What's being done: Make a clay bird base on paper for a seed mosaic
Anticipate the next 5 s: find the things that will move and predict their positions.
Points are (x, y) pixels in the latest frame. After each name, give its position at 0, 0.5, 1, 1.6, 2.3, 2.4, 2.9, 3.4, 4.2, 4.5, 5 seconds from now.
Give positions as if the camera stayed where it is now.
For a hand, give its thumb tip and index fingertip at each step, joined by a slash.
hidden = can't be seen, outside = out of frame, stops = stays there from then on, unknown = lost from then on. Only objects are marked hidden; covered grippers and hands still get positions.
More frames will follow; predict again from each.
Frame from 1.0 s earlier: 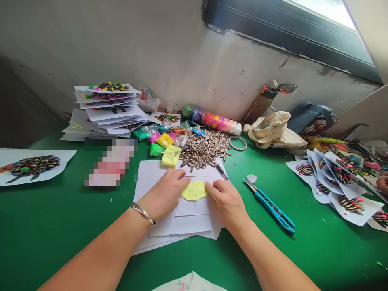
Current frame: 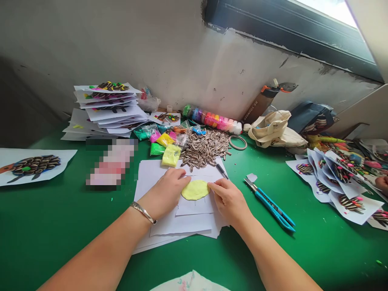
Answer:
right hand: (218, 190)/(207, 186) (220, 197)/(207, 189) (221, 195)/(208, 186) (219, 197)/(208, 192) (217, 203)/(206, 196) (216, 204)/(205, 196) (213, 205)/(202, 197) (208, 209)/(200, 202) (197, 217)/(192, 204) (194, 219)/(190, 204) (193, 220)/(188, 202)

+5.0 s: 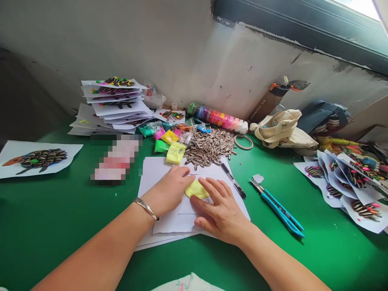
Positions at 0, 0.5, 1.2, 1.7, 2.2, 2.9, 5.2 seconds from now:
right hand: (197, 219)/(192, 200) (193, 222)/(188, 195) (191, 221)/(186, 195) (191, 219)/(186, 192) (189, 216)/(185, 189) (189, 211)/(188, 185) (210, 192)/(208, 182)

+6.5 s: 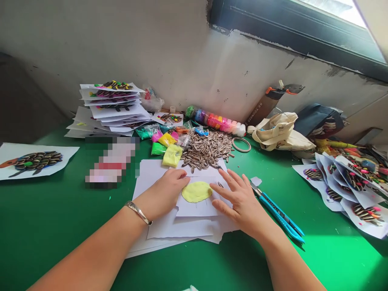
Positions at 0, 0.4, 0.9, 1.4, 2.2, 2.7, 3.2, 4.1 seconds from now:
right hand: (214, 201)/(209, 187) (214, 203)/(210, 188) (209, 203)/(205, 189) (205, 198)/(202, 182) (197, 203)/(195, 185) (200, 203)/(198, 181) (192, 229)/(186, 200) (189, 223)/(185, 194)

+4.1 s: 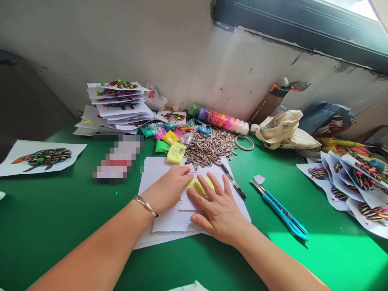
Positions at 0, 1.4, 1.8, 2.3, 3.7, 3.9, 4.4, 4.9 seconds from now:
left hand: (185, 183)/(193, 186) (184, 186)/(191, 187) (184, 184)/(191, 186) (183, 185)/(194, 182) (185, 180)/(195, 177) stops
right hand: (193, 218)/(189, 190) (195, 214)/(191, 189) (196, 212)/(192, 189) (199, 211)/(199, 188) (205, 196)/(206, 178) (205, 196)/(205, 181) (203, 196)/(204, 176) (205, 195)/(205, 176)

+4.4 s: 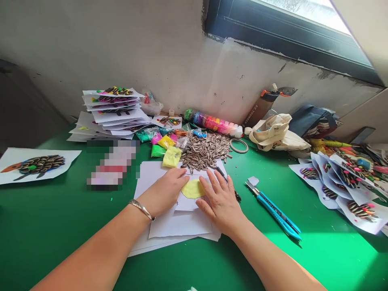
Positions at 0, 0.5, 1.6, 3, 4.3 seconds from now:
left hand: (181, 185)/(192, 181) (180, 185)/(191, 181) (172, 192)/(191, 180) (171, 192)/(192, 180) (172, 188)/(192, 181)
right hand: (199, 200)/(200, 180) (201, 198)/(201, 180) (208, 198)/(207, 187) (193, 196)/(194, 180) (198, 198)/(199, 181)

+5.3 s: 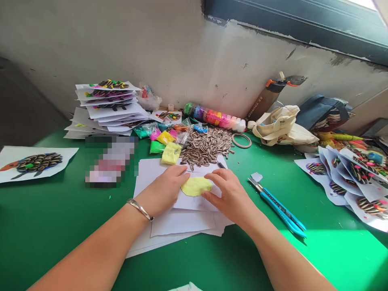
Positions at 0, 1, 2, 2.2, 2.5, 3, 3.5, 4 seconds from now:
right hand: (205, 192)/(204, 180) (200, 191)/(202, 175) (208, 189)/(209, 173) (209, 188)/(211, 171) (210, 187)/(211, 170) (200, 201)/(196, 188) (196, 204)/(192, 185) (198, 204)/(195, 189)

